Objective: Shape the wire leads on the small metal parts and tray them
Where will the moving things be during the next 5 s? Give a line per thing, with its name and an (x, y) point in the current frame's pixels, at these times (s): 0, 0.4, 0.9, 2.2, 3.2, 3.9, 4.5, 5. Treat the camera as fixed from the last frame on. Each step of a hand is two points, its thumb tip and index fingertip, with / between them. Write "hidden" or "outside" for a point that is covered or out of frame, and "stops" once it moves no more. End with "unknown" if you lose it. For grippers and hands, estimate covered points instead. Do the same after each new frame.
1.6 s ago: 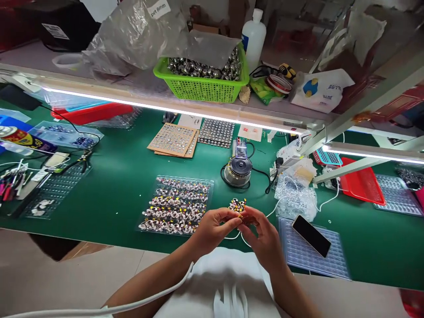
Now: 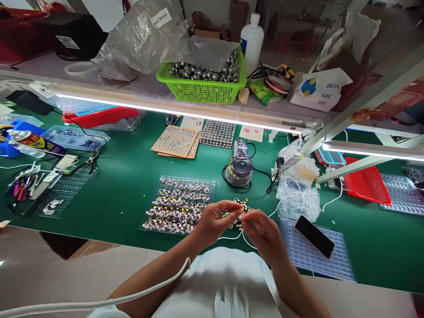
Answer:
small metal part with wire leads: (240, 212) (240, 213) (241, 210) (239, 211) (237, 215) (229, 218) hidden hidden
small metal part with wire leads: hidden hidden hidden hidden hidden hidden (179, 201) (214, 204)
left hand: (240, 212)/(243, 209) (240, 214)/(244, 211) (240, 213)/(244, 210) (236, 211)/(237, 207) (235, 215)/(236, 215) (213, 207)/(212, 206) (181, 200)/(179, 201) (209, 201)/(209, 202)
right hand: (244, 222)/(243, 221) (243, 217)/(243, 219) (244, 212)/(244, 217) (243, 214)/(241, 204) (240, 217)/(239, 216) (231, 218)/(231, 222) (238, 179)/(237, 183) (236, 194)/(234, 193)

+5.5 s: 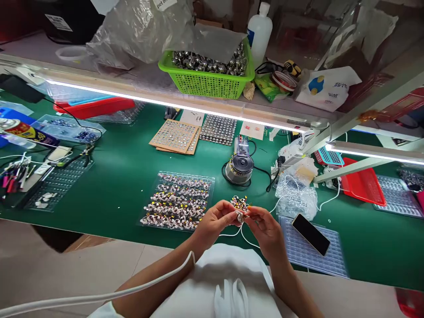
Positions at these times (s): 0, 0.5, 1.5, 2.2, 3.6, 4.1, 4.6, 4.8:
left hand: (236, 212)/(234, 212) (241, 224)/(245, 215) (238, 219)/(241, 214) (238, 217)/(238, 216) (240, 213)/(243, 210) (239, 216)/(242, 210) (236, 211)/(232, 206) (237, 213)/(231, 212)
right hand: (248, 220)/(249, 210) (244, 216)/(244, 206) (242, 215)/(241, 204) (240, 218)/(239, 204) (243, 213)/(244, 218) (239, 210)/(243, 216) (242, 213)/(239, 206) (242, 212)/(240, 212)

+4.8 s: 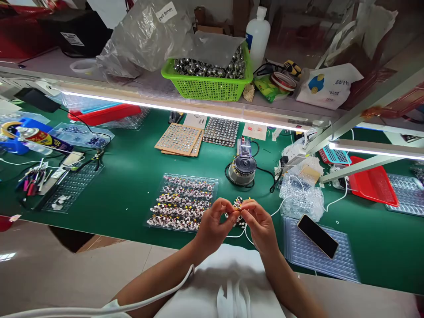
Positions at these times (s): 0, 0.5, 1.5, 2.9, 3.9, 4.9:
small metal part with wire leads: (238, 212) (240, 212) (239, 210) (237, 212) (236, 225) hidden
left hand: (239, 214)/(233, 213) (235, 216)/(232, 217) (236, 212)/(237, 206) (235, 214)/(237, 212) (239, 222)/(235, 221) (178, 198)/(177, 200)
right hand: (244, 212)/(242, 212) (244, 208)/(242, 212) (243, 210)/(242, 211) (242, 212)/(239, 214) (239, 224)/(236, 217) (244, 175)/(242, 177)

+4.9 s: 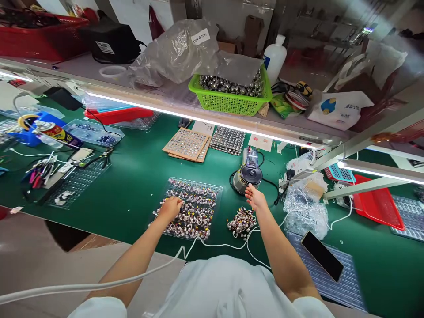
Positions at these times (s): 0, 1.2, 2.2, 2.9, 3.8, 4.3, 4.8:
small metal part with wire leads: (182, 203) (251, 233) (247, 242) (250, 230) (252, 226) stops
left hand: (182, 203)/(181, 205) (246, 230)/(246, 228) (244, 239)/(247, 229) (249, 230)/(248, 228) (250, 229)/(253, 225) stops
right hand: (249, 185)/(247, 187) (259, 240)/(262, 223) (255, 247)/(250, 222) (257, 230)/(258, 214) (254, 229)/(254, 233) stops

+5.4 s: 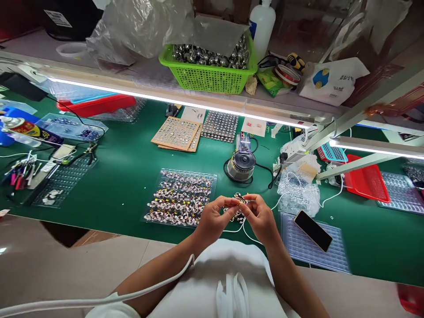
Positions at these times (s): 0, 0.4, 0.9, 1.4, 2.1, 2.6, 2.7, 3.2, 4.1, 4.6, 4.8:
small metal part with wire leads: hidden hidden hidden hidden hidden hidden hidden hidden (187, 187) (216, 192) (220, 198)
left hand: (239, 208)/(240, 205) (239, 207)/(233, 206) (238, 211)/(235, 209) (239, 213)/(242, 210) (235, 204)/(233, 205) (238, 210)/(236, 210) (238, 211)/(234, 210) (213, 202)/(210, 202) (186, 187)/(185, 188) (212, 189)/(211, 192) (215, 192)/(214, 195)
right hand: (242, 205)/(243, 200) (242, 213)/(240, 205) (245, 209)/(244, 210) (245, 210)/(243, 211) (246, 219)/(242, 212) (242, 214)/(239, 213) (241, 214)/(239, 213) (234, 204)/(235, 211) (237, 168)/(237, 168) (232, 165)/(230, 166) (235, 179)/(234, 177)

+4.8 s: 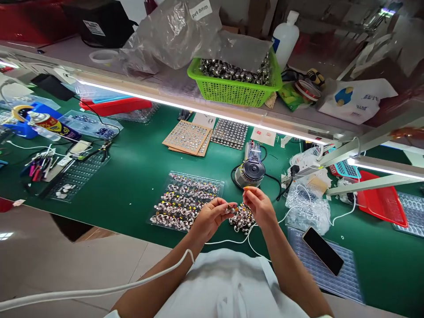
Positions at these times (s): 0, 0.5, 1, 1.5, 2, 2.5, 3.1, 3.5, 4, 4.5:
small metal part with wire leads: (233, 210) (257, 223) (255, 230) (258, 229) (255, 225) (257, 222) (258, 222) (255, 218) stops
left hand: (228, 204)/(226, 206) (255, 217)/(254, 220) (255, 227)/(251, 226) (259, 234)/(263, 228) (256, 222)/(254, 217) (255, 225)/(257, 221) (255, 227)/(259, 223) (253, 222)/(256, 220) (256, 218)/(249, 213) (258, 223)/(245, 220)
right hand: (248, 192)/(246, 189) (264, 229)/(268, 219) (273, 227)/(274, 215) (261, 230)/(265, 213) (260, 232)/(259, 234) (260, 225)/(260, 229) (261, 224)/(263, 231) (258, 219)/(261, 221) (262, 224)/(259, 211) (260, 222)/(257, 220)

